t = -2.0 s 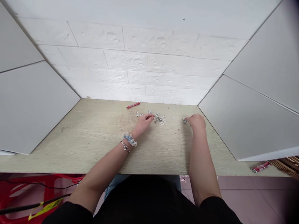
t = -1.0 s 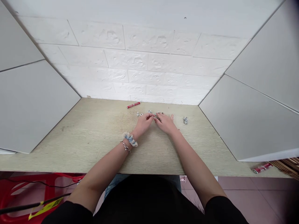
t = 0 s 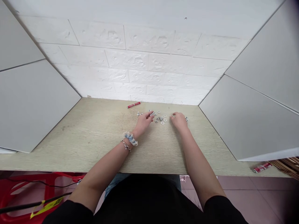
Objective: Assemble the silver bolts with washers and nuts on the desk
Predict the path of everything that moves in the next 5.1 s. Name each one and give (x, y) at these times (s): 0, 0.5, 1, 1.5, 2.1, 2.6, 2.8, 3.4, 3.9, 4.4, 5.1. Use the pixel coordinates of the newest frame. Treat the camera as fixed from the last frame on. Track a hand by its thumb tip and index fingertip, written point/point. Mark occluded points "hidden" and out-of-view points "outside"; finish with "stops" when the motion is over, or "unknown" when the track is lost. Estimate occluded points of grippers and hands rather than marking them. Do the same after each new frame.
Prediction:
flat silver washer: (171, 117) (171, 119) (170, 120) (169, 119) (156, 114) (155, 115) (153, 116) hidden hidden hidden hidden
left hand: (154, 116)/(153, 112) (154, 116)/(150, 107) (154, 115)/(150, 107) (155, 116)/(155, 113) (156, 116)/(158, 116) (156, 116)/(158, 114) (154, 114)/(157, 114) (153, 115)/(154, 114) (153, 114)/(153, 115) (153, 117)/(155, 117) (155, 118)/(158, 117)
right hand: (172, 116)/(173, 115) (170, 119)/(171, 119) (170, 120)/(172, 121) (170, 119)/(171, 119) (158, 116)/(157, 116) (156, 117)/(155, 117) (156, 118)/(153, 118) (166, 114)/(162, 112) (156, 122)/(156, 122) (157, 115)/(157, 114) (157, 116)/(154, 115)

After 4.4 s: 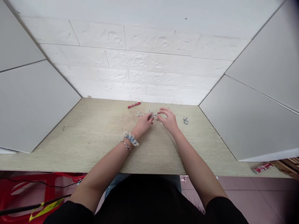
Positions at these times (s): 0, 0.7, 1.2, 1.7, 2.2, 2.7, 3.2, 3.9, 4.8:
right hand: (158, 116)/(157, 115) (157, 117)/(154, 115) (157, 116)/(154, 115) (155, 117)/(155, 114) (156, 118)/(154, 117) (155, 117)/(157, 122) (157, 119)/(156, 118) (157, 118)/(155, 116) (158, 116)/(160, 121)

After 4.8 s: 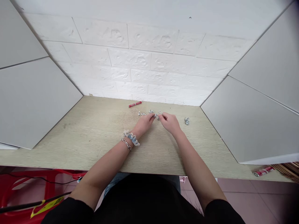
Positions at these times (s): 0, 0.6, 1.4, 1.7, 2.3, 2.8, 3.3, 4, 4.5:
left hand: (154, 117)/(156, 118) (155, 118)/(158, 116) (160, 116)/(159, 113) (159, 116)/(159, 112) (157, 113)/(152, 118) (155, 112)/(153, 120) stops
right hand: (159, 115)/(161, 121) (157, 117)/(157, 113) (158, 114)/(158, 112) (158, 113)/(158, 113) (157, 112)/(156, 114) (157, 113)/(157, 120) (160, 112)/(159, 122) (159, 113)/(159, 116) (155, 117)/(154, 114)

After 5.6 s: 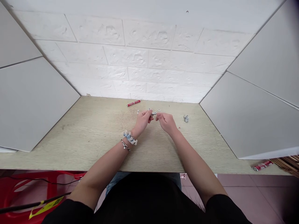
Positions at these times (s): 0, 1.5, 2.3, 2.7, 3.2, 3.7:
right hand: (156, 114)/(156, 121) (152, 117)/(151, 116) (154, 116)/(153, 116) (153, 117)/(153, 115) (153, 118)/(152, 116) (153, 118)/(152, 118)

